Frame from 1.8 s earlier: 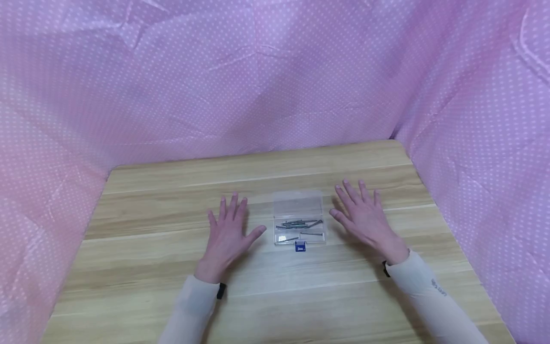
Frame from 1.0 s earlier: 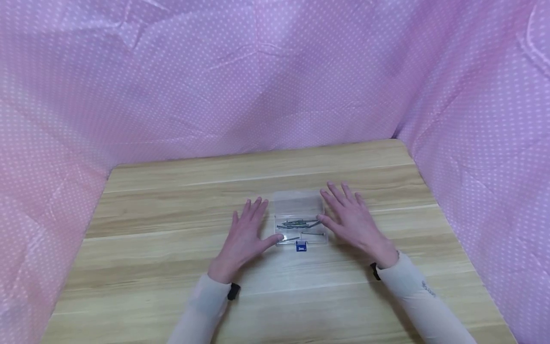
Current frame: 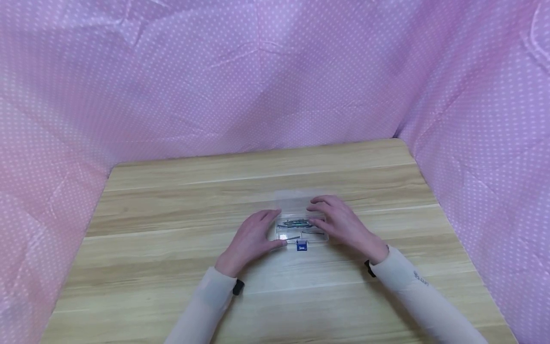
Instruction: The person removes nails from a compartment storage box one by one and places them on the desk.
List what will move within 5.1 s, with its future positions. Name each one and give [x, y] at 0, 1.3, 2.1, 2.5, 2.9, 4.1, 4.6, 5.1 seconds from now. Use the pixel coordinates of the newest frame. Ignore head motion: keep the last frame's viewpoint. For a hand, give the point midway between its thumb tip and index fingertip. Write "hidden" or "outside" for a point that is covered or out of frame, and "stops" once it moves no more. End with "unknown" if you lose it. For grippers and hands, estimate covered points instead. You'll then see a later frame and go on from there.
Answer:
metal nail: hidden hidden hidden hidden hidden [317, 219] [327, 214] [334, 210]
right hand: [308, 218] [305, 225] [306, 227] [306, 227] [309, 227] [324, 223] [336, 217] [344, 213]

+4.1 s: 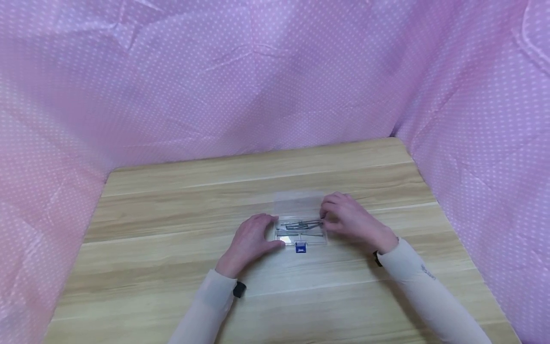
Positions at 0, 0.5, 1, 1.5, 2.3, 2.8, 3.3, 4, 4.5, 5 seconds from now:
metal nail: [315, 220] [325, 215] [332, 210] [338, 209] stops
right hand: [322, 224] [334, 218] [342, 214] [349, 212] [349, 210] [349, 209] [349, 209] [350, 202] [349, 201] [341, 205]

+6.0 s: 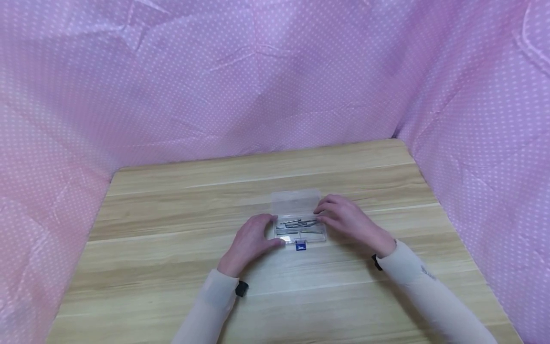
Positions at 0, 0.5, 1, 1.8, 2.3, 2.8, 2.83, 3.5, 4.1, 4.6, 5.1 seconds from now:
metal nail: hidden hidden hidden hidden hidden [307, 219] [307, 219] [310, 213] [320, 209] [332, 207] [342, 207]
right hand: [315, 218] [313, 222] [312, 225] [311, 226] [311, 226] [309, 222] [309, 222] [308, 217] [320, 213] [332, 210] [341, 210]

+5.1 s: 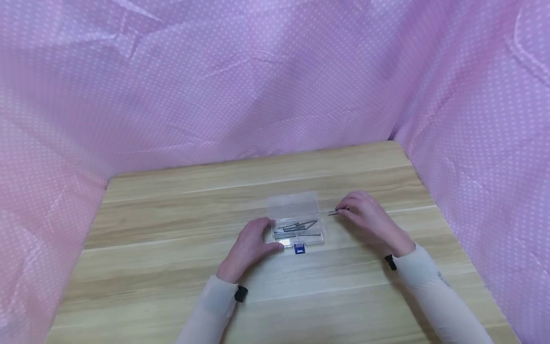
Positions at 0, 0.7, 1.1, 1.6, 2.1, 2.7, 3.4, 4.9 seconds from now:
right hand: [338, 213] [341, 213] [341, 216] [338, 217] [337, 216] [337, 216] [343, 207] [313, 222]

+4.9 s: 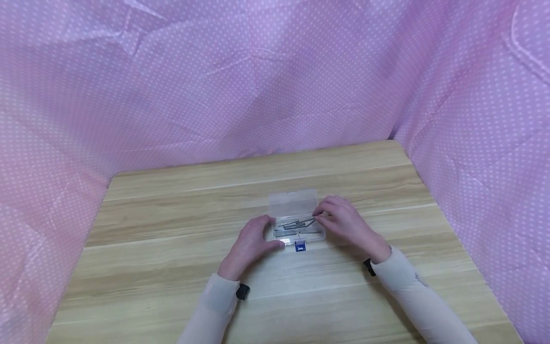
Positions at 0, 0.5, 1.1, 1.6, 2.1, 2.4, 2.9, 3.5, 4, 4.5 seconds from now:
right hand: [314, 220] [307, 222] [302, 225] stops

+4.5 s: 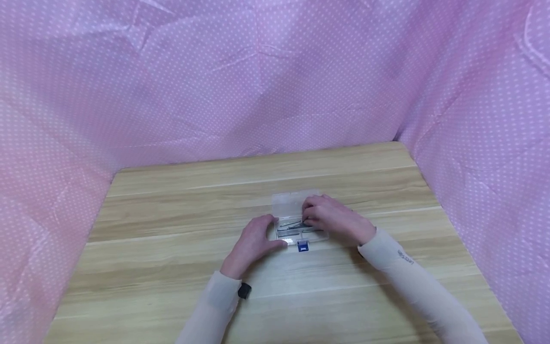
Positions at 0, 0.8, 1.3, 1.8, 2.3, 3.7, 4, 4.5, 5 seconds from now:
metal nail: [300, 222] [310, 216] [320, 213] [327, 211] [334, 209] [346, 211] [347, 213] [344, 217] [342, 218]
right hand: [303, 225] [313, 219] [322, 216] [330, 213] [338, 212] [350, 214] [350, 215] stops

